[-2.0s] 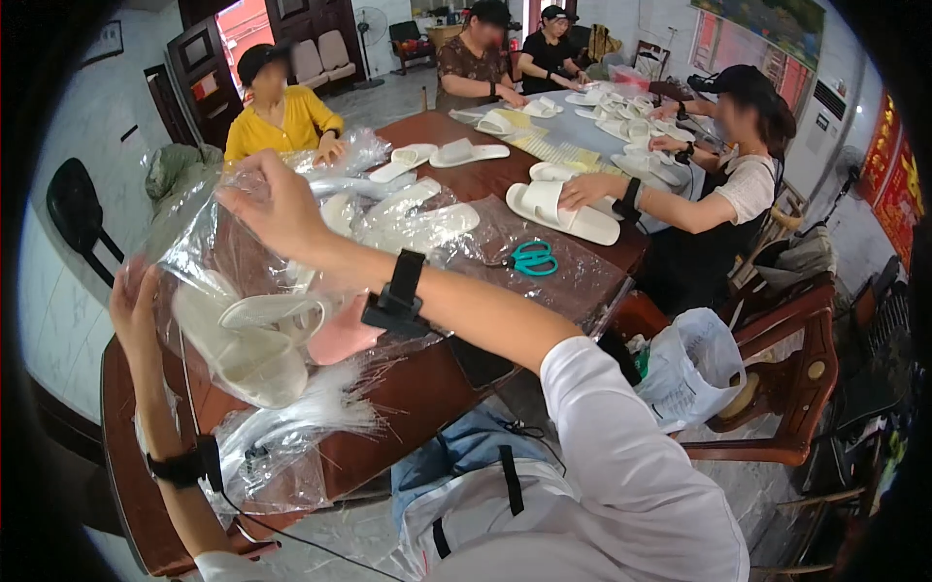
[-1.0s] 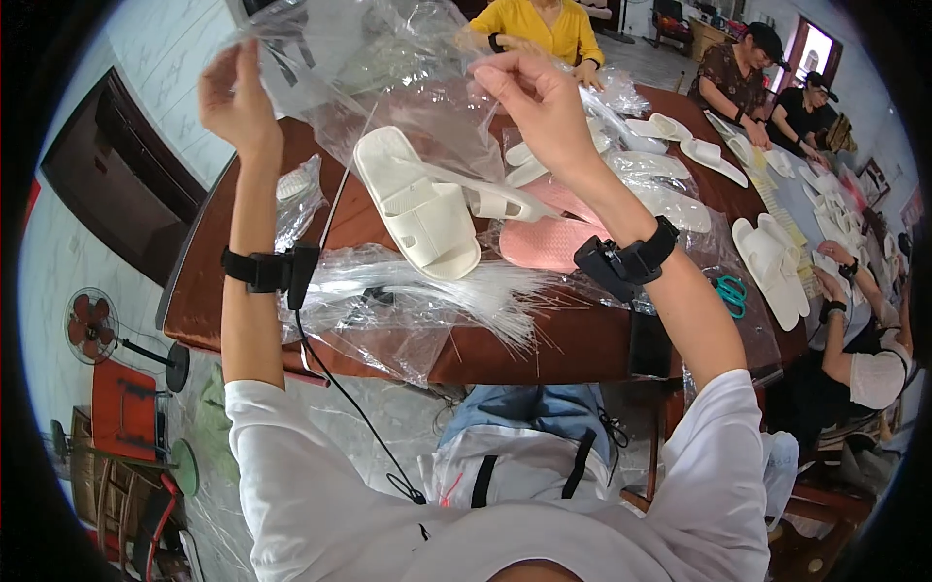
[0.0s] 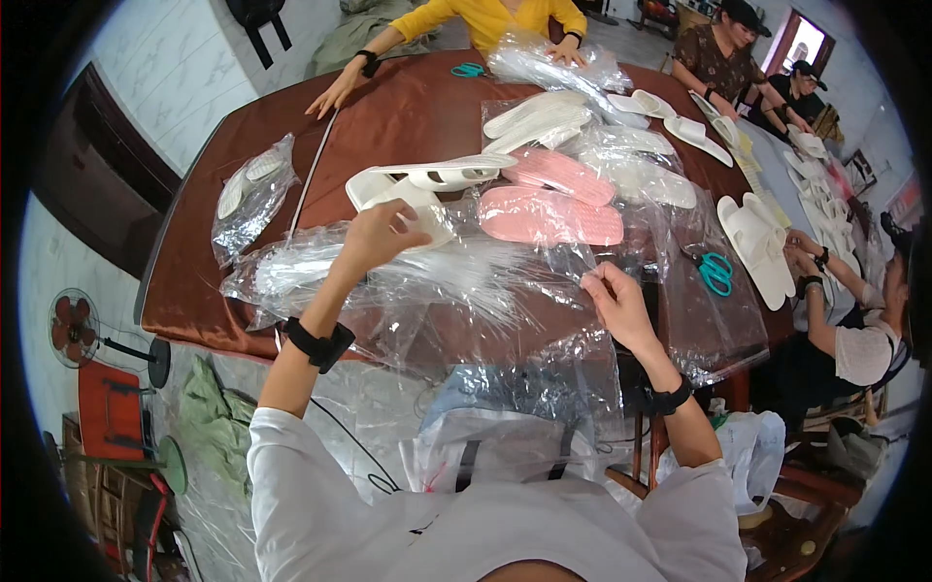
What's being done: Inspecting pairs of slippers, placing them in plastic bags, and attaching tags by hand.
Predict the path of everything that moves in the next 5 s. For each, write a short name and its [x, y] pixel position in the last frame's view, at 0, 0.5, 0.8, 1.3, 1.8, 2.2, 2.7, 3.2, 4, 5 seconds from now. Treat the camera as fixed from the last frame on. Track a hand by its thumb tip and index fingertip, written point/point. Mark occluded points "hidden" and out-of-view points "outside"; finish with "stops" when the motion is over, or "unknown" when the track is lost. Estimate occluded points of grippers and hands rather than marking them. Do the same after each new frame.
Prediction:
clear plastic bag: [488, 327] [527, 311] [604, 292] [706, 319] [713, 304] [731, 301] [727, 292] [705, 292] [686, 286] [686, 286]
teal-handled scissors: [711, 269] [711, 269] [711, 269] [711, 269] [711, 269] [714, 272] [770, 285] [767, 271] [702, 291] [706, 282]
left hand: [426, 240]/[410, 221] [585, 204]/[578, 209] [620, 181]/[614, 189] [720, 282]/[737, 249] unknown
right hand: [587, 278]/[592, 290] [604, 301]/[605, 305] [651, 334]/[645, 336] [765, 281]/[757, 292] [762, 262]/[751, 265] [723, 282]/[724, 268] [769, 302]/[780, 288] [774, 293]/[780, 281] [680, 283]/[680, 265] [494, 153]/[495, 166]

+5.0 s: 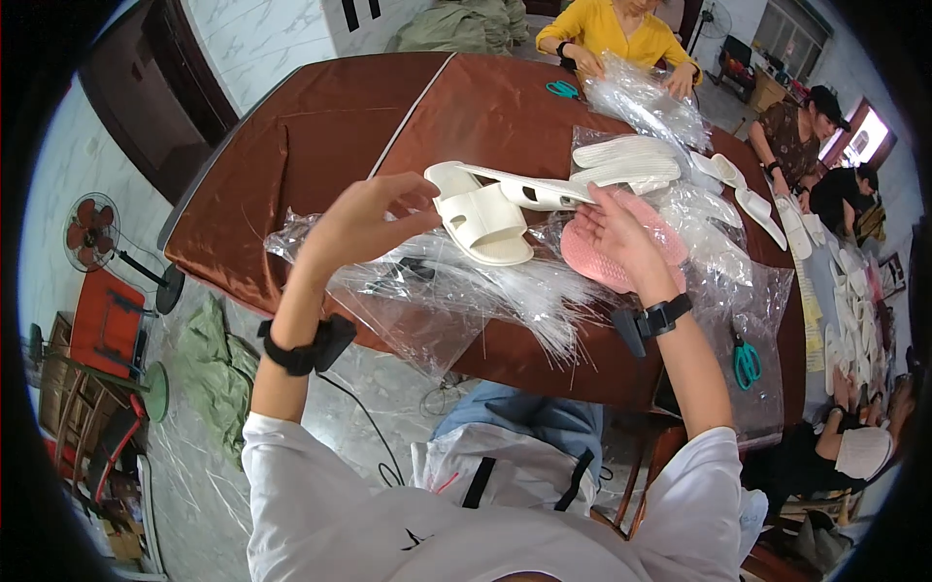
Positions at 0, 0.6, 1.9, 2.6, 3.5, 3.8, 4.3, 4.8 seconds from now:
white slipper: [478, 215] [474, 215] [520, 292] [524, 299] [515, 280] [513, 283] [519, 286] [518, 298]
white slipper: [532, 191] [537, 185] [602, 293] stops
thin plastic tag fastener: hidden hidden hidden hidden [622, 421] [658, 430] [626, 421] [588, 410]
left hand: [435, 222]/[435, 194] [490, 209]/[480, 191] [517, 297]/[529, 284] [534, 298]/[547, 270] [545, 377]/[566, 359] [545, 378]/[567, 360] [556, 385]/[579, 366] [576, 420]/[592, 387]
right hand: [588, 185]/[583, 197] [557, 202]/[563, 200] [630, 336]/[630, 308] [588, 400]/[597, 391] [646, 468]/[653, 468] [729, 482]/[720, 481] [802, 542]/[801, 535] [594, 425]/[585, 420]

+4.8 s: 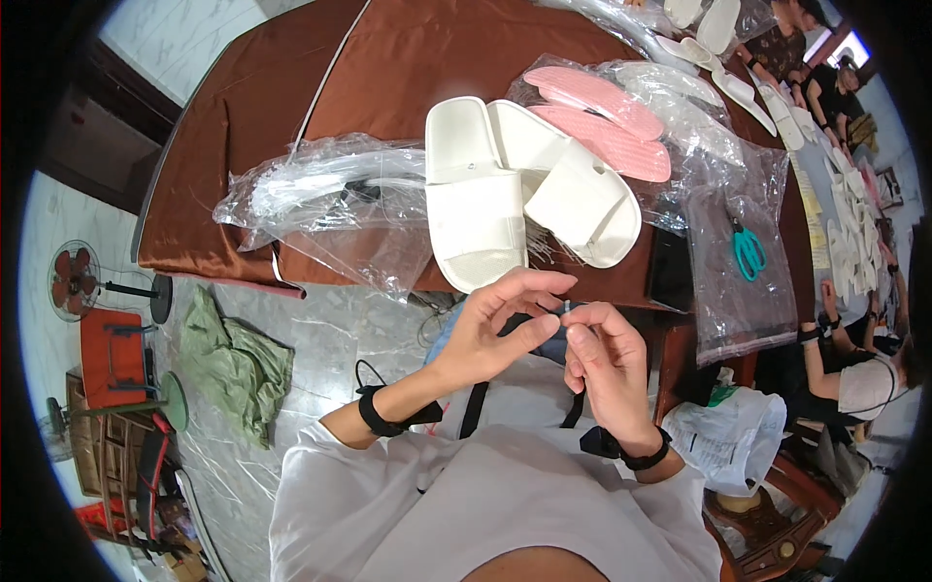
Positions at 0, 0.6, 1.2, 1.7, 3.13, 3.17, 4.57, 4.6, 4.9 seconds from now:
thin plastic tag fastener: [565, 310] [624, 263] [594, 232] [598, 231] [473, 172] [472, 173] [492, 266] [491, 264] [495, 257]
left hand: [553, 324]/[567, 283] [516, 178]/[526, 162] [544, 180]/[552, 178] [547, 190]/[547, 184] [463, 167]/[466, 166] [459, 170]/[462, 169] [454, 198]/[465, 206] [455, 200]/[466, 209] [454, 212]/[468, 223]
right hand: [575, 328]/[564, 323] [636, 284]/[637, 279] [595, 230]/[602, 227] [591, 232]/[593, 229] [586, 313]/[576, 309] [580, 314]/[570, 311] [495, 267]/[486, 268] [494, 262]/[484, 265] [495, 255]/[486, 259]

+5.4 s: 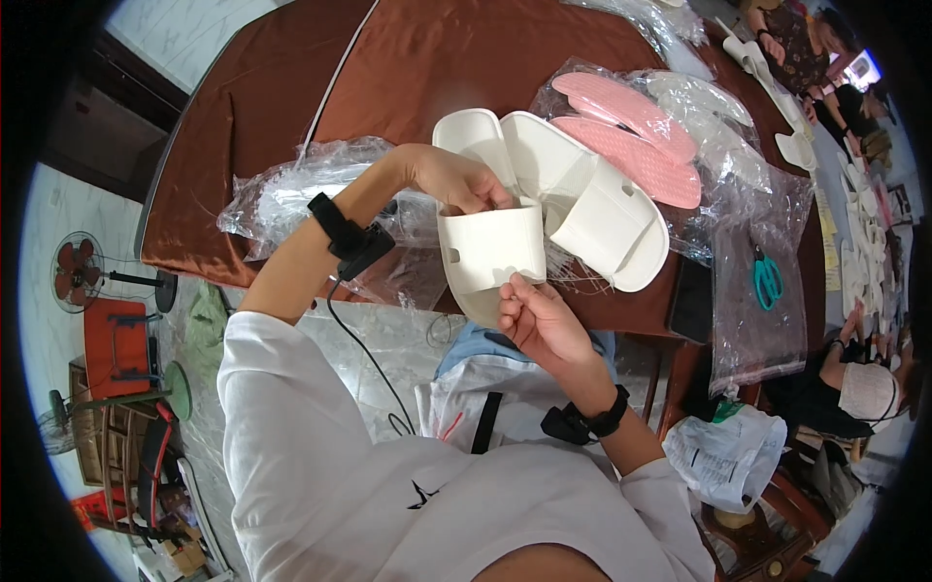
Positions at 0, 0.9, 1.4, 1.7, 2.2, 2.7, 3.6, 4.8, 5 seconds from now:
thin plastic tag fastener: [515, 276] [553, 317] [550, 321] [567, 334] [571, 337] [573, 335] [571, 339] [578, 331] [580, 328]
left hand: [491, 237]/[505, 237] [509, 262]/[509, 238] [550, 333]/[547, 311] [555, 328]/[555, 313] [563, 330]/[559, 313] [566, 334]/[560, 321] [567, 338]/[561, 328] [571, 332]/[571, 332] [572, 329]/[572, 329]
right hand: [517, 275]/[508, 281] [564, 303]/[546, 308] [569, 307]/[552, 306] [587, 336]/[573, 325] [585, 337]/[574, 338] [581, 338]/[574, 342] [579, 344]/[575, 334] [587, 333]/[588, 321] [588, 329]/[589, 318]

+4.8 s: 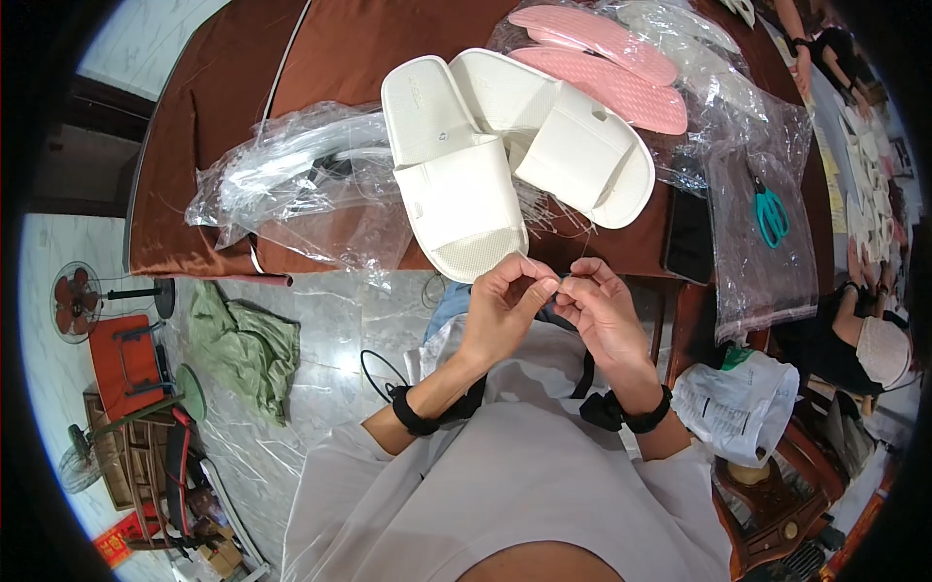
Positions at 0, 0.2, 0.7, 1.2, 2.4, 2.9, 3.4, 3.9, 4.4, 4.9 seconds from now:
white slipper: [451, 167] [451, 167] [451, 167] [452, 176] [818, 144] [774, 128] [795, 132] stops
white slipper: [559, 137] [559, 137] [559, 137] [562, 139] [845, 202] [808, 162] [823, 187] stops
thin plastic tag fastener: [561, 279] [563, 276] [587, 236] hidden hidden hidden hidden hidden hidden hidden
clear plastic bag: [600, 73] [600, 73] [600, 73] [600, 73] [600, 73] [600, 73] [590, 65] outside outside outside
pink slipper: [606, 89] [606, 89] [606, 89] [606, 89] [606, 89] [606, 89] [586, 91] [617, 56] [642, 43] [604, 33]
pink slipper: [594, 41] [594, 41] [594, 41] [594, 41] [594, 41] [594, 41] [590, 42] [529, 32] [519, 9] outside
left hand: [551, 280]/[551, 281] [553, 278]/[553, 278] [525, 288]/[527, 274] [459, 181]/[450, 162] [411, 220]/[413, 194] [436, 200]/[436, 152] [494, 70]/[476, 83] outside outside unknown
right hand: [570, 281]/[571, 268] [571, 277]/[572, 264] [609, 262]/[619, 239] [537, 235]/[565, 187] [843, 191]/[844, 189] [811, 173]/[821, 171] [595, 140]/[597, 106] [637, 11]/outside outside unknown

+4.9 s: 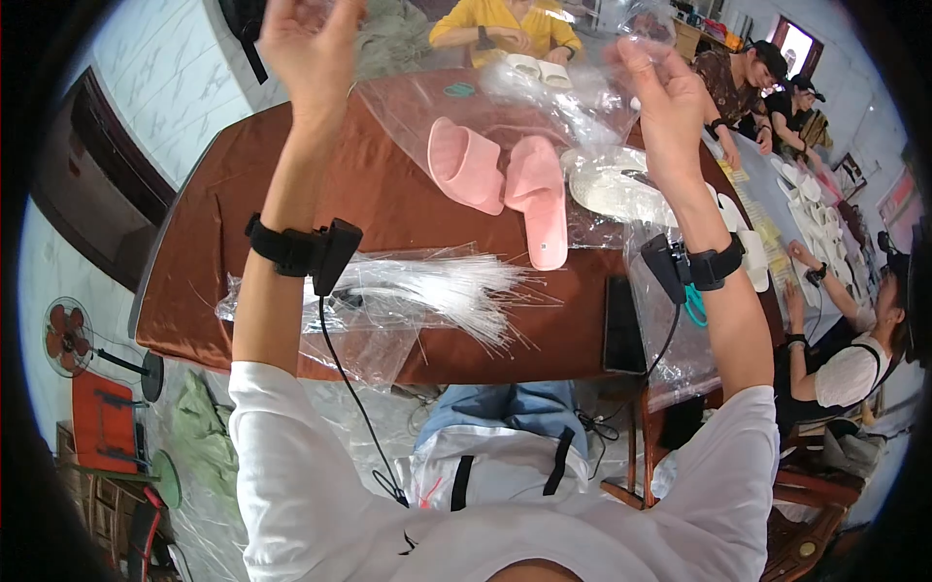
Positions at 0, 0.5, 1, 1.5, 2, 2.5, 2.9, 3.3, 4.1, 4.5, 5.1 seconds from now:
teal-handled scissors: [695, 306] [695, 306] [695, 306] [695, 306] [695, 306] [695, 306] [695, 306] [695, 306] [695, 306] [695, 306] [737, 315]
clear plastic bag: [495, 102] [430, 231] [471, 346] [482, 346] [484, 339] [495, 347] [558, 320] [670, 307] [703, 315] [695, 311] [693, 307]
pink slipper: [539, 196] [501, 241] stops
pink slipper: [466, 166] [429, 238] stops
left hand: outside outside [423, 256]/[414, 246] [428, 276]/[415, 270] [417, 277]/[404, 281] [544, 231]/[537, 211] [563, 196]/[555, 204] [677, 186]/[681, 155] [655, 308]/[673, 268] [646, 312]/[645, 271] [646, 314]/[646, 274]
right hand: [627, 50]/[617, 45] [646, 106]/[615, 96] [562, 287]/[563, 280] [587, 262]/[582, 274] [591, 297]/[579, 300] [580, 301]/[572, 306] [619, 344]/[609, 353] [748, 308]/[738, 317] [739, 290]/[734, 299] [734, 305]/[727, 303] [739, 330]/[749, 322]

